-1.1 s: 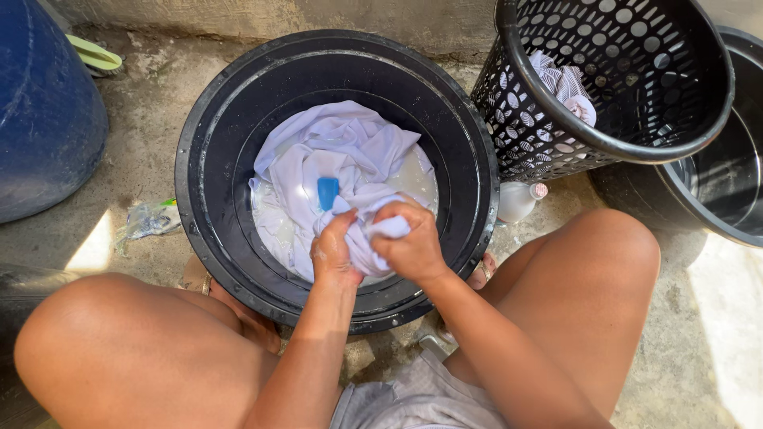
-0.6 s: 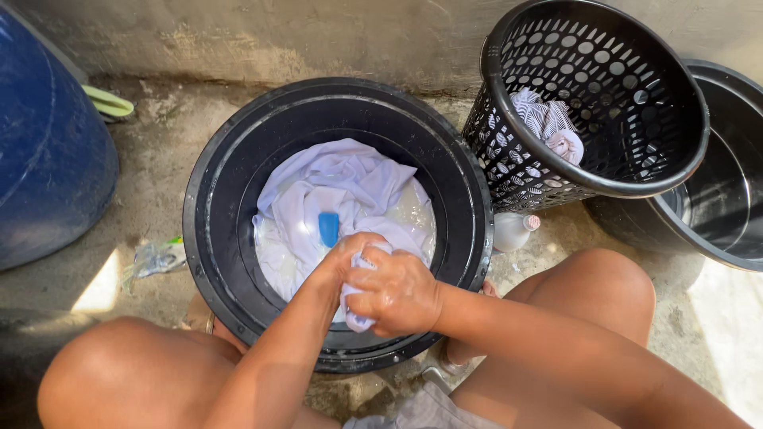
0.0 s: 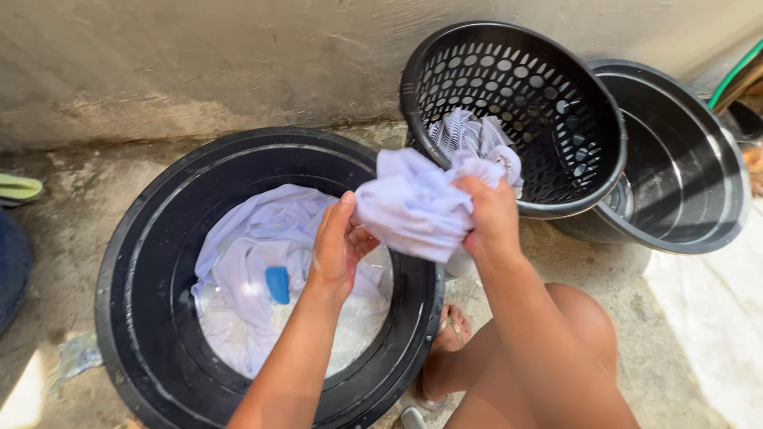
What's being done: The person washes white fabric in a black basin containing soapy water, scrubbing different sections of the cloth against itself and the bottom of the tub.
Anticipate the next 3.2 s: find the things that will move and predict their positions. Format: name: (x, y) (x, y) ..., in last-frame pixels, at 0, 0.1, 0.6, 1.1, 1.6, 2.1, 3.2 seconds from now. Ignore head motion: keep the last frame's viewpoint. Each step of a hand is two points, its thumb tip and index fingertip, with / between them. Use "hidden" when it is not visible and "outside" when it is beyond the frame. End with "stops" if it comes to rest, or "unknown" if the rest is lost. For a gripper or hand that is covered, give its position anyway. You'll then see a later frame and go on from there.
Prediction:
small white cloth: (420, 205) (446, 168) (478, 157) stops
large white garment: (265, 244) (265, 244) (265, 244) (265, 244) (280, 246) (283, 241) (235, 280)
blue soap bar: (278, 284) (278, 284) (278, 284) (278, 284) (278, 284) (287, 271) (344, 301)
left hand: (346, 196)/(365, 199) (362, 188)/(368, 194) (384, 199)/(380, 202) (320, 288)/(317, 291) (266, 323)/(252, 333) (262, 328)/(246, 343) (310, 290)/(319, 285)
right hand: (457, 183)/(462, 168) (490, 155)/(496, 145) (521, 137)/(525, 133) (335, 244)/(340, 221) (361, 322)/(348, 297) (296, 305)/(274, 286) (335, 271)/(320, 280)

